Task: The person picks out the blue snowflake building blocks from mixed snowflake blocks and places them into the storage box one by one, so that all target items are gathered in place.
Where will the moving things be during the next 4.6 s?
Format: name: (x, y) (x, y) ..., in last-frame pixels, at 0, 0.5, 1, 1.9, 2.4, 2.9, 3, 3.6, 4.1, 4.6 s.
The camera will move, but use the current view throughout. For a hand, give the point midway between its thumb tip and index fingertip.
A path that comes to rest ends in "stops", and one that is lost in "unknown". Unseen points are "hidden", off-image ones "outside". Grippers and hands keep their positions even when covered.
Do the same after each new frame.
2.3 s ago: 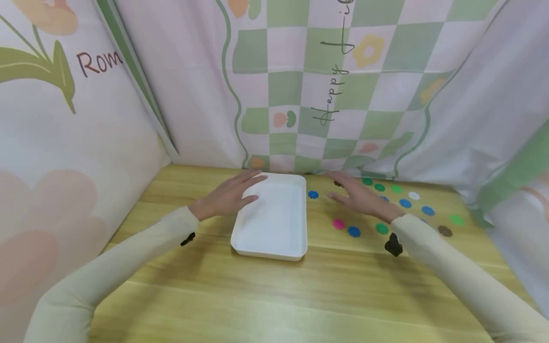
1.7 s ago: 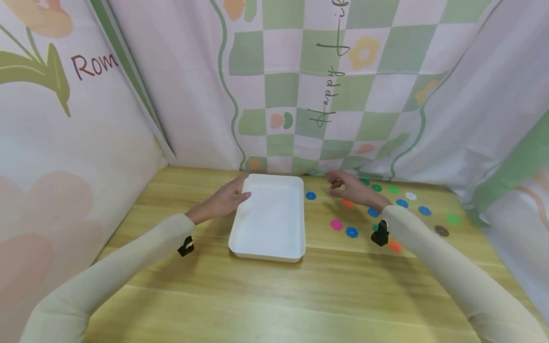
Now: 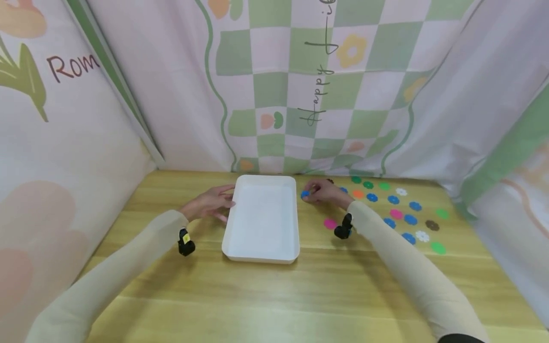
blue snowflake block: (305, 194) (315, 187) (308, 177) (269, 183) (257, 190) stops
left hand: (247, 195) (252, 195) (253, 196) (258, 195) stops
right hand: (316, 196) (330, 183) (323, 174) (285, 181) (273, 188) (275, 186) (276, 184) (304, 171) (327, 172) (349, 175)

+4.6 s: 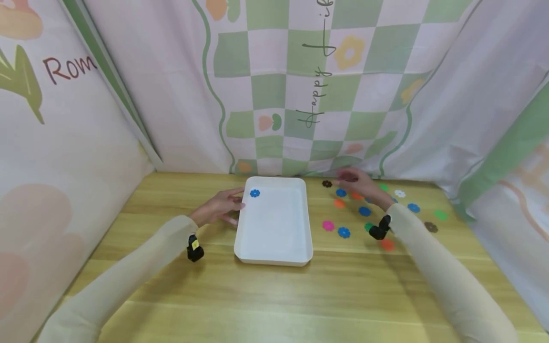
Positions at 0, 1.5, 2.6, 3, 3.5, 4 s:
blue snowflake block: (341, 192) (342, 193) (343, 187) (328, 184) (295, 185) (263, 197)
right hand: (347, 177) (351, 195) (354, 186) (342, 181) (309, 182) (278, 193)

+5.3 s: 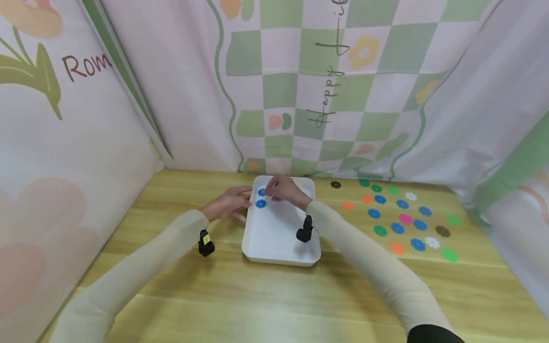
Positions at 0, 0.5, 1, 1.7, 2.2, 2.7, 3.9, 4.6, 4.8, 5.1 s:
blue snowflake block: (262, 192) (262, 192) (262, 192) (262, 192) (262, 192) (262, 192) (262, 192) (262, 192) (262, 192) (274, 194)
blue snowflake block: (352, 234) (352, 234) (352, 234) (352, 234) (352, 234) (352, 234) (354, 233) (360, 215) (355, 207) (342, 199)
right hand: (277, 191) (303, 175) (333, 167) (357, 198) (363, 215) (362, 227) (365, 233) (373, 212) (369, 206) (355, 197)

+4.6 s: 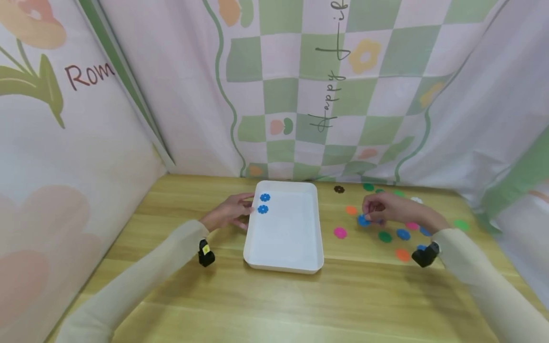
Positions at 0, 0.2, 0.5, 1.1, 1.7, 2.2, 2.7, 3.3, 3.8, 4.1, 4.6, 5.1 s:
white plastic storage tray: (285, 227) (285, 227) (278, 217) (294, 228) (287, 224) stops
blue snowflake block: (364, 220) (358, 213) (345, 205) (322, 195) (287, 208) (271, 217) (263, 221) stops
right hand: (377, 217) (373, 211) (359, 202) (338, 193) (301, 206) (286, 214) (279, 216) (292, 207) (316, 198) (331, 195) (352, 193) (376, 198)

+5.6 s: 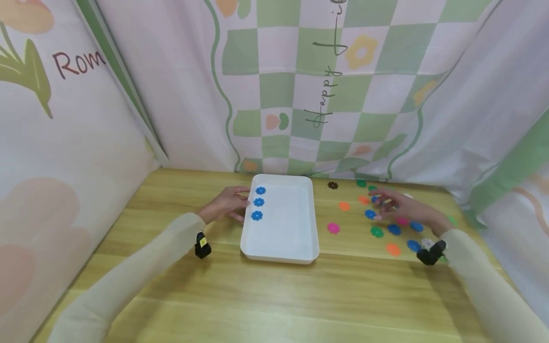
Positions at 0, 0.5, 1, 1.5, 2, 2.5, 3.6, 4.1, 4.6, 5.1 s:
blue snowflake block: (371, 214) (371, 214) (371, 214) (373, 214) (366, 203) (315, 204) (257, 229) stops
right hand: (384, 206) (385, 213) (384, 216) (385, 216) (377, 200) (330, 202) (272, 227) (270, 227) (277, 213) (301, 198)

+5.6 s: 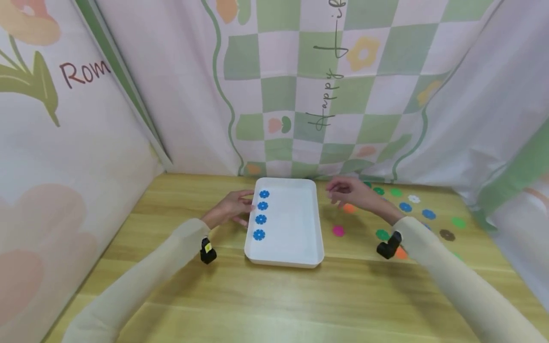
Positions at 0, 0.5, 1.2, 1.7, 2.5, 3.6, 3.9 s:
blue snowflake block: (382, 202) (382, 202) (382, 202) (382, 202) (382, 203) (381, 203) (369, 196)
right hand: (339, 193) (369, 191) (390, 196) (392, 199) (394, 202) (395, 200) (384, 193)

